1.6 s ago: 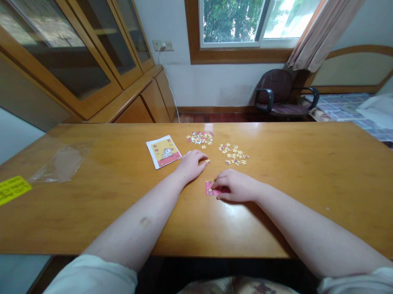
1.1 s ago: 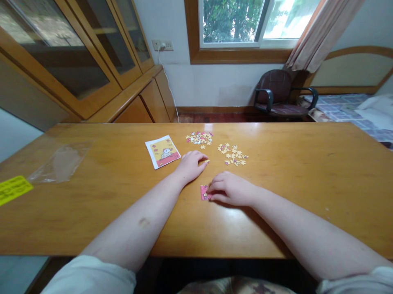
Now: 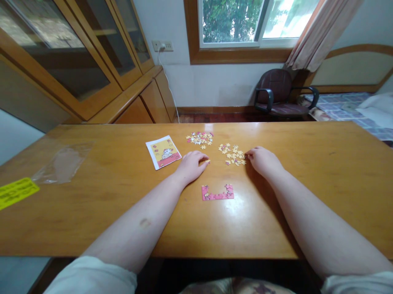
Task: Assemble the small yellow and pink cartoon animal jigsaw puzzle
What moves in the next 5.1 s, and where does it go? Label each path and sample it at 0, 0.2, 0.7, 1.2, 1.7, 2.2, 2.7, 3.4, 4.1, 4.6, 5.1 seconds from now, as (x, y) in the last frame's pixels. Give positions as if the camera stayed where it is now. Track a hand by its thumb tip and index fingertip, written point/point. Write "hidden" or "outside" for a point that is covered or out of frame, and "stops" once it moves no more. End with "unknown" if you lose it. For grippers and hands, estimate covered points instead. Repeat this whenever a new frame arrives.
yellow puzzle piece: (246, 156) (246, 157) (247, 156) (246, 157) (249, 154) (248, 155) (235, 158) (225, 165) stops
left hand: (208, 162)/(209, 161) (209, 162)/(209, 161) (209, 162)/(209, 161) (209, 162)/(209, 161) (208, 162)/(209, 161) (209, 162)/(209, 161) (208, 162)/(210, 160) (217, 177)/(222, 167) (217, 175)/(221, 166) (216, 175)/(220, 166) (224, 181)/(226, 164)
right hand: (250, 156)/(246, 157) (249, 157)/(246, 158) (250, 157)/(246, 159) (248, 156)/(251, 158) (250, 156)/(250, 157) (251, 156)/(249, 156) (236, 160)/(235, 160) (229, 165)/(228, 166) (234, 164)/(230, 166) (230, 164)/(227, 164) (228, 154)/(228, 146)

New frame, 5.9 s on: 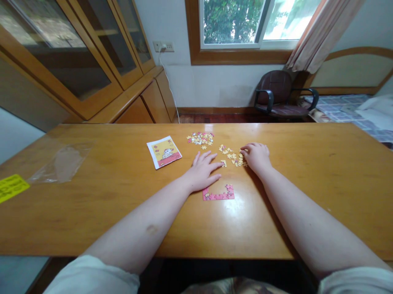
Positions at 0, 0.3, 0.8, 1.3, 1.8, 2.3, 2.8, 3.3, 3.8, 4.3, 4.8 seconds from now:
yellow puzzle piece: (242, 151) (240, 151) (224, 166) (223, 167) (223, 169) (225, 171) (224, 167) stops
right hand: (242, 151)/(241, 151) (240, 151)/(241, 152) (228, 166)/(227, 166) (227, 169)/(224, 168) (225, 171)/(221, 172) (226, 172)/(226, 170) (226, 168)/(226, 168) (226, 168)/(225, 168) (226, 167)/(224, 168) (252, 152)/(244, 150) (251, 151)/(247, 151)

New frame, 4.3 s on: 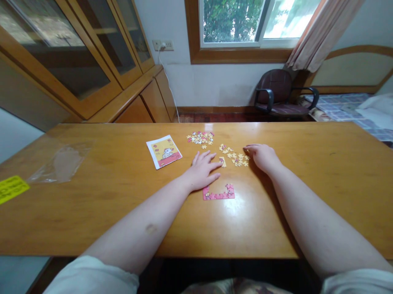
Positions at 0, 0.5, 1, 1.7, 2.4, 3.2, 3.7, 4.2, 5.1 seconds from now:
yellow puzzle piece: hidden hidden hidden (237, 161) (234, 165) (230, 170) (224, 168) stops
right hand: (252, 151)/(244, 149) (251, 151)/(247, 151) (249, 152)/(250, 152) (243, 162)/(236, 161) (241, 166)/(234, 167) (235, 171)/(231, 171) (228, 169)/(227, 169) (225, 169)/(226, 169) (224, 168)/(225, 170)

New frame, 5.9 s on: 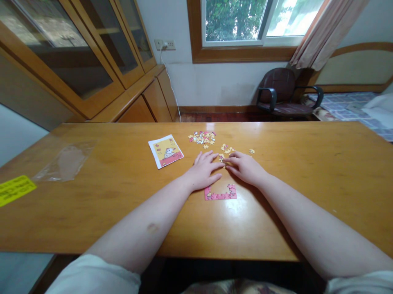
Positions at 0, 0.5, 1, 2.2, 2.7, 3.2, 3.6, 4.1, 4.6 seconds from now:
yellow puzzle piece: (252, 151) (252, 151) (252, 151) (252, 151) (253, 151) (245, 152) (215, 171) (213, 170) (210, 171)
left hand: (221, 176)/(225, 166) (221, 176)/(224, 167) (221, 176)/(223, 166) (209, 162)/(209, 161) (209, 161)/(206, 162) (208, 161)/(206, 160) (208, 161)/(210, 161) (213, 170)/(212, 170) (209, 161)/(207, 161)
right hand: (227, 166)/(223, 163) (227, 166)/(224, 163) (228, 166)/(226, 167) (261, 151)/(257, 150) (255, 152)/(252, 152) (245, 154)/(244, 153) (221, 175)/(216, 170) (222, 174)/(220, 175) (238, 159)/(235, 159)

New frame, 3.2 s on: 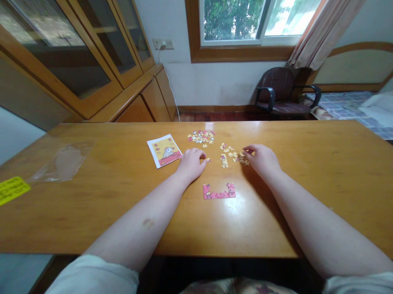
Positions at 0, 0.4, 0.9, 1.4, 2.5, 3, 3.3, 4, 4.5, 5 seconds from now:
yellow puzzle piece: (244, 151) (213, 170) (212, 170) stops
yellow and pink puzzle piece: hidden hidden hidden hidden (238, 159) (236, 160) (232, 158) (230, 160) (234, 163) (230, 171)
left hand: (207, 160)/(205, 159) (207, 161)/(209, 161) (212, 170)/(211, 169) (208, 160)/(206, 160) (206, 160)/(206, 160) (206, 160)/(207, 160) (206, 160)/(206, 160) (206, 160)/(207, 160) (206, 160)/(207, 160) (215, 171)/(217, 172)
right hand: (244, 153)/(243, 152) (219, 174)/(215, 169) (221, 173)/(219, 174) (237, 159)/(234, 158) (241, 160)/(238, 161) (241, 161)/(238, 162) (239, 162)/(233, 160) (234, 163)/(230, 161) (236, 162)/(232, 165) (233, 170)/(235, 172)

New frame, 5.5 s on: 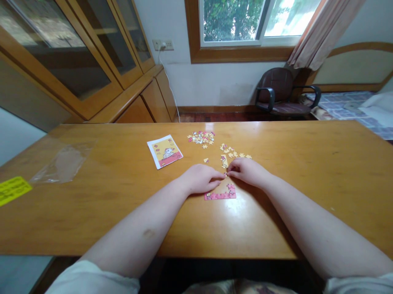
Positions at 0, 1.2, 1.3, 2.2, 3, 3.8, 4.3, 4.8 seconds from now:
yellow puzzle piece: hidden (235, 160) (234, 161) (219, 174) (207, 183) stops
left hand: (219, 183)/(226, 181) (212, 166)/(216, 166) (212, 166)/(215, 166) (217, 176)/(216, 172) (205, 184)/(207, 181) (202, 183)/(206, 181) stops
right hand: (228, 173)/(229, 174) (236, 162)/(235, 162) (237, 162)/(236, 163) (223, 175)/(224, 174) (216, 208)/(210, 190) (217, 209)/(209, 190) (212, 204)/(213, 193) (224, 178)/(223, 176)

